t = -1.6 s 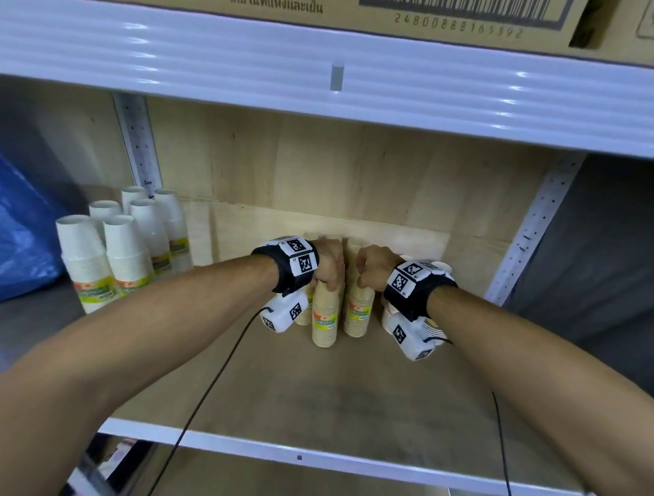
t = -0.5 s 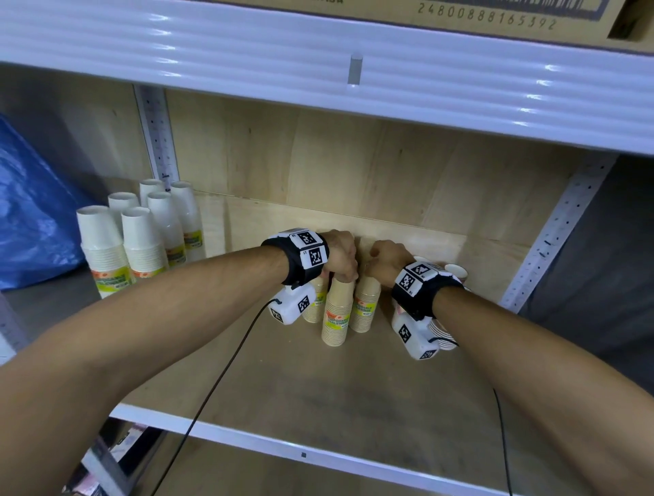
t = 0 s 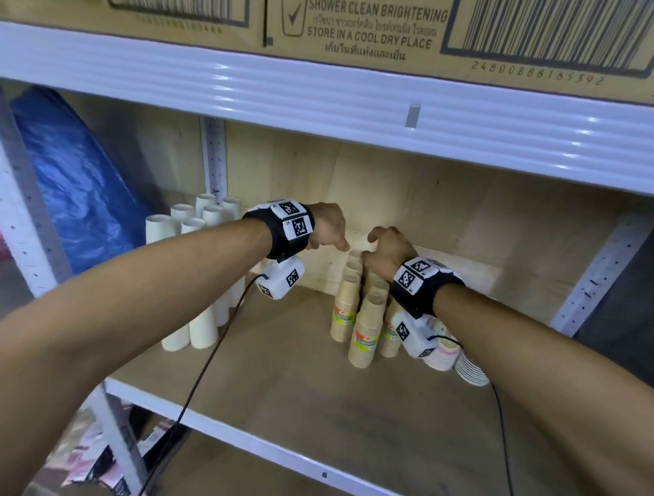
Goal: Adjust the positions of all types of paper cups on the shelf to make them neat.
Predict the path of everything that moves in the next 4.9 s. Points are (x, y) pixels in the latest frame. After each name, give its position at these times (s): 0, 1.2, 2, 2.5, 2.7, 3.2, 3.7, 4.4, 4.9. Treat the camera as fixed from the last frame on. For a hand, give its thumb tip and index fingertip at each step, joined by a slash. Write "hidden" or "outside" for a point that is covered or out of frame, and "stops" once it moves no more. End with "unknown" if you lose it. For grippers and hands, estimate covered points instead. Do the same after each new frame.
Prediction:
tall white paper cup stack: (167, 281) (143, 291) (188, 291) (265, 255) (281, 246) (290, 236) (293, 238) (287, 207) (287, 207)
tall white paper cup stack: (199, 286) (159, 292) (210, 292) (285, 257) (299, 249) (308, 239) (311, 241) (304, 213) (304, 213)
left hand: (351, 248)/(337, 244) (169, 233)/(172, 221) (217, 225)/(218, 218) (287, 206)/(289, 198) (299, 203)/(302, 194) (307, 202)/(311, 193) (309, 200)/(314, 198) (298, 188)/(299, 177) (223, 179)/(223, 170)
right hand: (365, 252)/(371, 239) (172, 235)/(183, 219) (227, 234)/(234, 220) (293, 220)/(304, 206) (310, 216)/(319, 203) (319, 212)/(326, 201) (321, 210)/(326, 202) (304, 195)/(308, 181) (212, 195)/(228, 180)

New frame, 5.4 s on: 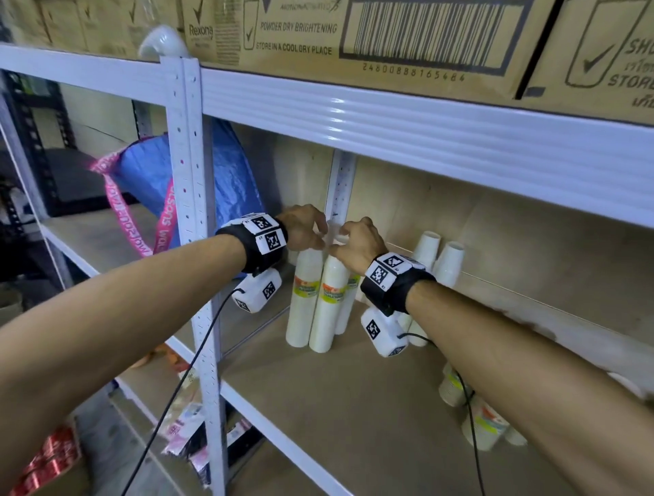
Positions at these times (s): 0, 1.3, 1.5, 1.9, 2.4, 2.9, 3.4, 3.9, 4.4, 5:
tall white paper cup stack: (305, 296) (396, 299) (407, 294) (410, 294) (411, 292) (402, 292) (402, 292) (402, 292) (402, 292) hidden
tall white paper cup stack: (330, 301) (426, 308) (437, 303) (438, 302) (438, 299) (418, 305) stops
tall white paper cup stack: hidden (327, 287) (327, 287) (327, 287) (327, 287) (327, 287) (327, 287) (321, 275) (326, 281) (371, 298)
tall white paper cup stack: (348, 298) (348, 298) (348, 298) (348, 298) (348, 298) (348, 298) (348, 298) (344, 279) (350, 287) (398, 309)
left hand: (326, 245)/(325, 234) (416, 251)/(423, 241) (426, 251)/(433, 239) (429, 253)/(436, 243) (429, 252)/(437, 239) (424, 225)/(426, 211) (357, 210)/(359, 198) (340, 231)/(341, 217) (350, 237)/(353, 225) (397, 246)/(402, 236)
right hand: (331, 245)/(338, 230) (426, 256)/(436, 245) (435, 256)/(446, 245) (438, 261)/(446, 251) (437, 258)/(445, 251) (425, 232)/(436, 221) (359, 224)/(369, 210) (350, 236)/(353, 227) (360, 244)/(362, 236) (406, 254)/(411, 244)

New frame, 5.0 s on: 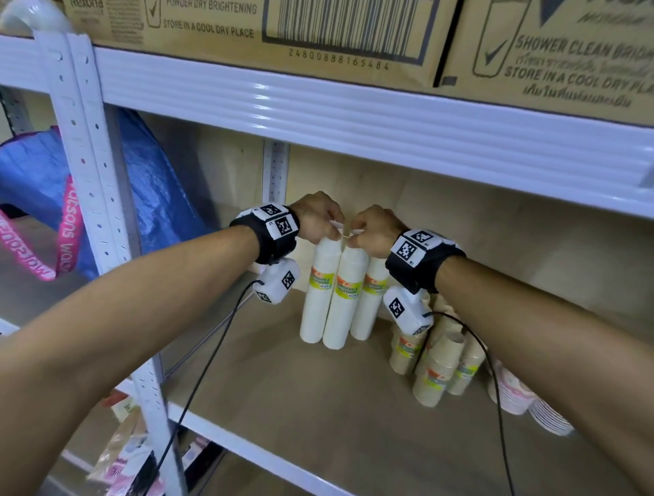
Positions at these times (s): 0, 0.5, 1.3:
tall white paper cup stack: (320, 288) (344, 293) (347, 295)
tall white paper cup stack: (346, 295) (368, 301) (369, 303)
left hand: (338, 235)/(342, 224) (361, 244)/(365, 234) (366, 244)/(369, 232)
right hand: (347, 241)/(351, 231) (371, 251)/(374, 245) (372, 250)/(374, 245)

